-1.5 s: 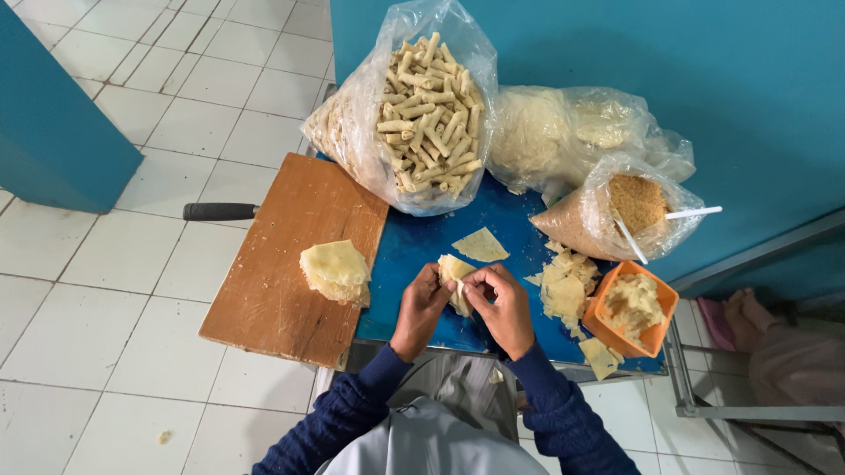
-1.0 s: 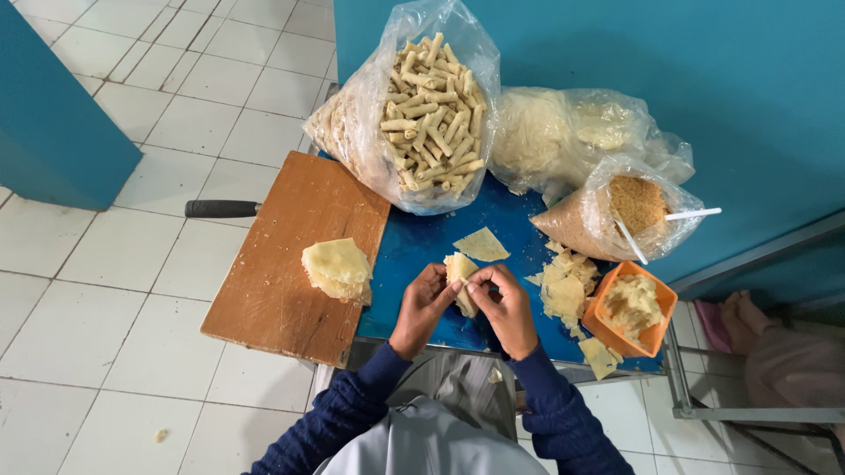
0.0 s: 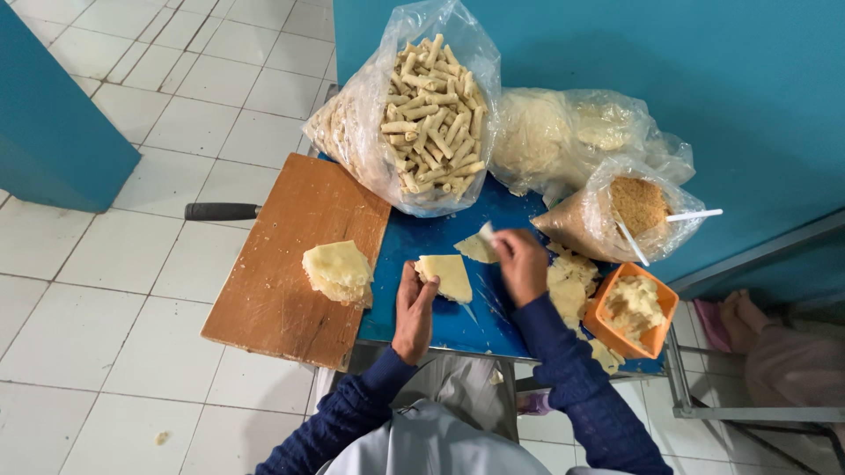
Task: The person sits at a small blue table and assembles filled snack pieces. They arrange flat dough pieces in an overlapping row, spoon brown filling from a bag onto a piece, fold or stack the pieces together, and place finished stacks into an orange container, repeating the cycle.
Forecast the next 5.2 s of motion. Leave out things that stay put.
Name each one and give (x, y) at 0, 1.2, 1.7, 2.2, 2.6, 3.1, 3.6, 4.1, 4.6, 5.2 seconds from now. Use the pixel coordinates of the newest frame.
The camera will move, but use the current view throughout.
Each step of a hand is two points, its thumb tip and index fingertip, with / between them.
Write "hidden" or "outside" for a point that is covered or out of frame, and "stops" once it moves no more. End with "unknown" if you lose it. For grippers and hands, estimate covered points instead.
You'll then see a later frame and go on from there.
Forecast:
thin pale dough sheet: hidden hidden hidden (500, 237) (482, 253) (483, 252) hidden hidden hidden hidden
thin pale dough sheet: hidden hidden hidden hidden hidden hidden (484, 274) (481, 255) (481, 255) hidden
thin pale dough sheet: hidden hidden hidden hidden hidden hidden hidden hidden (508, 256) (484, 258)
left hand: (436, 277)/(437, 264) (446, 274)/(444, 274) (454, 281)/(448, 274) (440, 274)/(437, 269) (439, 275)/(437, 269) (448, 274)/(442, 269) (453, 278)/(447, 270) (462, 283)/(451, 272) (444, 277)/(438, 267) (431, 278)/(432, 264)
right hand: (494, 234)/(495, 229) (463, 283)/(463, 278) (475, 278)/(471, 278) (505, 241)/(502, 235) (486, 273)/(483, 267) (458, 285)/(461, 281) (497, 264)/(494, 263) (473, 285)/(469, 284) (524, 241)/(519, 238) (494, 282)/(491, 273)

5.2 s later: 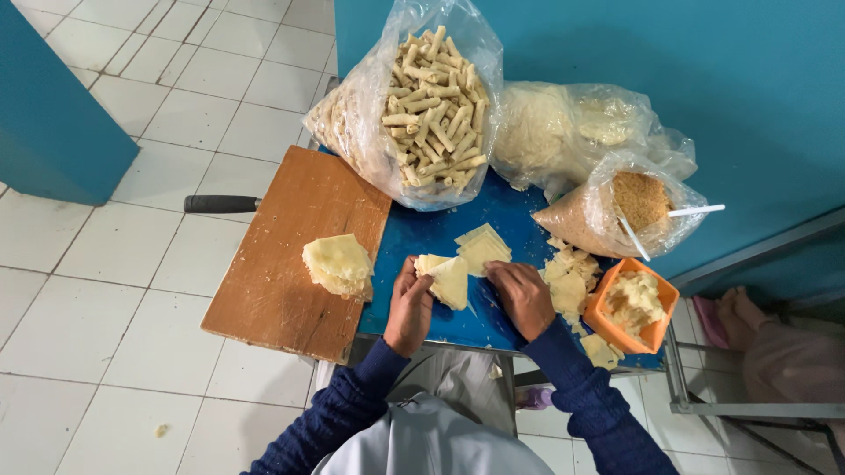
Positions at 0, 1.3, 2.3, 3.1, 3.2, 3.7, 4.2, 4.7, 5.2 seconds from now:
thin pale dough sheet: hidden hidden hidden hidden hidden (511, 258) (482, 266) hidden hidden
left hand: (431, 273)/(432, 259) (445, 270)/(436, 266) (426, 263)/(432, 268) (439, 267)/(447, 267) (438, 268)/(447, 268) (419, 262)/(428, 268) (413, 264)/(421, 272) (424, 264)/(431, 273) (451, 277)/(441, 266)
right hand: (494, 278)/(490, 268) (506, 249)/(499, 247) (473, 284)/(476, 271) (461, 283)/(465, 276) (463, 281)/(465, 277) (524, 254)/(521, 250) (488, 287)/(486, 282) (455, 291)/(461, 276) (483, 272)/(475, 273)

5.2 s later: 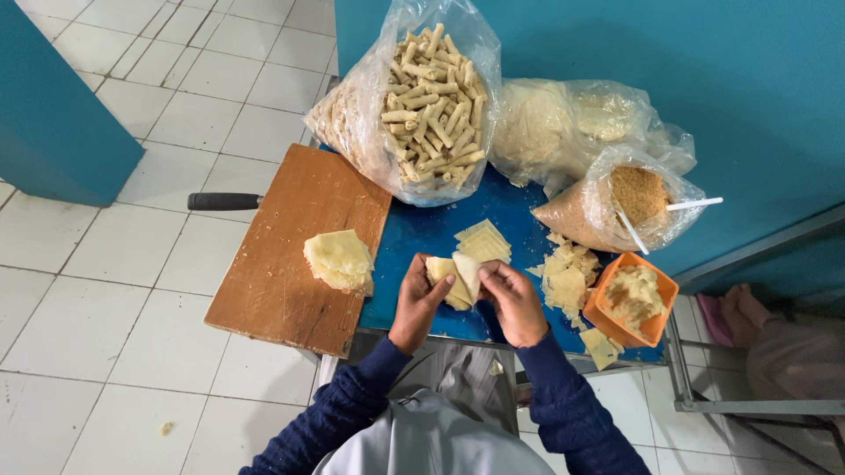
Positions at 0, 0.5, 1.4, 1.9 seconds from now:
left hand: (453, 275)/(443, 264) (434, 268)/(425, 261) (440, 271)/(439, 262) (433, 267)/(427, 262)
right hand: (484, 270)/(477, 270) (504, 272)/(501, 266) (459, 279)/(460, 272) (509, 262)/(507, 259)

